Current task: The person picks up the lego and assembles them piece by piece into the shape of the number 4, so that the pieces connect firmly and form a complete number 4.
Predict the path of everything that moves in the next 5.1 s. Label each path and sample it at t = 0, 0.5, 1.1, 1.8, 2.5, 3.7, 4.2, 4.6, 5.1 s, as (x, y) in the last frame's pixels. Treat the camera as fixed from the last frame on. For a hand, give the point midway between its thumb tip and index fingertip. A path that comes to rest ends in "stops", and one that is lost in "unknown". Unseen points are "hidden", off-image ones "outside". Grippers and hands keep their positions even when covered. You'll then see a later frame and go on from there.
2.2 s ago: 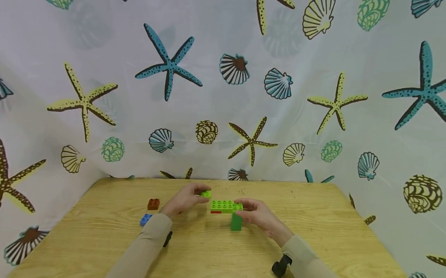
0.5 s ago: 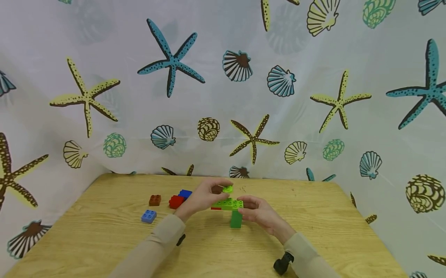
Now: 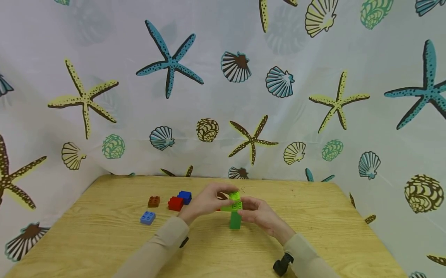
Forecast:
left hand: (225, 190) (227, 196) (227, 197) (226, 198) (226, 197) (190, 174) (180, 180) (180, 187) (182, 190)

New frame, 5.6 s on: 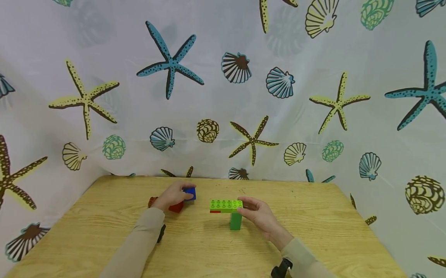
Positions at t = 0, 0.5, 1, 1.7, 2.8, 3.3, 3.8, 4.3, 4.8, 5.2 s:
dark blue lego brick: (190, 193) (196, 185) (205, 186) (219, 187) (235, 197) (238, 200) stops
left hand: (186, 184) (190, 176) (199, 179) (210, 179) (224, 187) (227, 190) (228, 191) (226, 195) (219, 188) (206, 185)
right hand: (225, 197) (225, 197) (225, 197) (225, 196) (226, 196) (226, 197) (228, 194) (228, 190) stops

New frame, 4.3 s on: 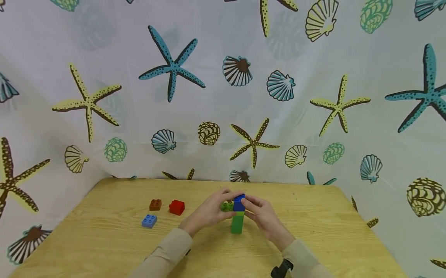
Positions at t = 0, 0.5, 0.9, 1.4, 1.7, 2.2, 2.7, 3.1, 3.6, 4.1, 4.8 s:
red lego brick: (177, 207) (177, 207) (177, 207) (177, 207) (177, 207) (178, 206) (178, 207) (183, 199) (194, 197) (202, 193) (216, 199)
left hand: (227, 197) (220, 190) (207, 187) (190, 186) (182, 193) (174, 198) (176, 198) (181, 192) (191, 190) (198, 185) (210, 191)

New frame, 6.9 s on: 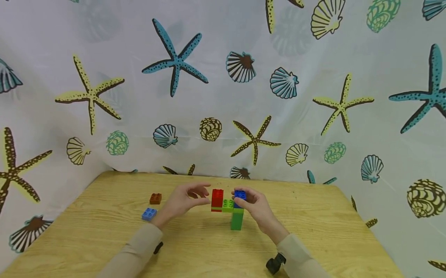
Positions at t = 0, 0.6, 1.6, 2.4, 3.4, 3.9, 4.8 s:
brown lego brick: (155, 198) (155, 198) (155, 198) (157, 198) (173, 185) (184, 182) (204, 179)
left hand: (200, 187) (179, 179) (156, 185) (155, 191) (171, 180) (180, 177) (198, 175)

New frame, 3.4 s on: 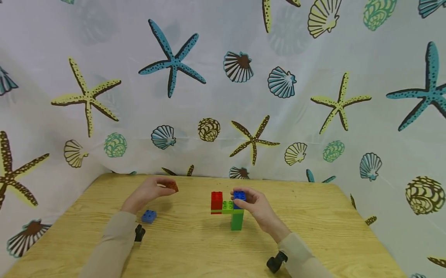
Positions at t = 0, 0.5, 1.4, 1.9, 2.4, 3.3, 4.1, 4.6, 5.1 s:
brown lego brick: (172, 186) (183, 183) (202, 179) (216, 177) (233, 185) (240, 191) stops
left hand: (170, 181) (179, 178) (197, 176) (209, 174) (222, 180) (229, 185) stops

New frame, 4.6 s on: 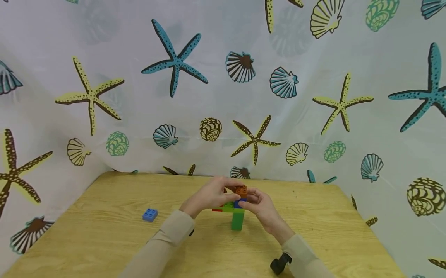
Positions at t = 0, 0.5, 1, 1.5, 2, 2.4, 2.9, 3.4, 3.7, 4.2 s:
left hand: (230, 185) (231, 186) (231, 186) (218, 180) (201, 176) (182, 178) (165, 181) (157, 188) (153, 195) (150, 204)
right hand: (228, 190) (231, 184) (230, 183) stops

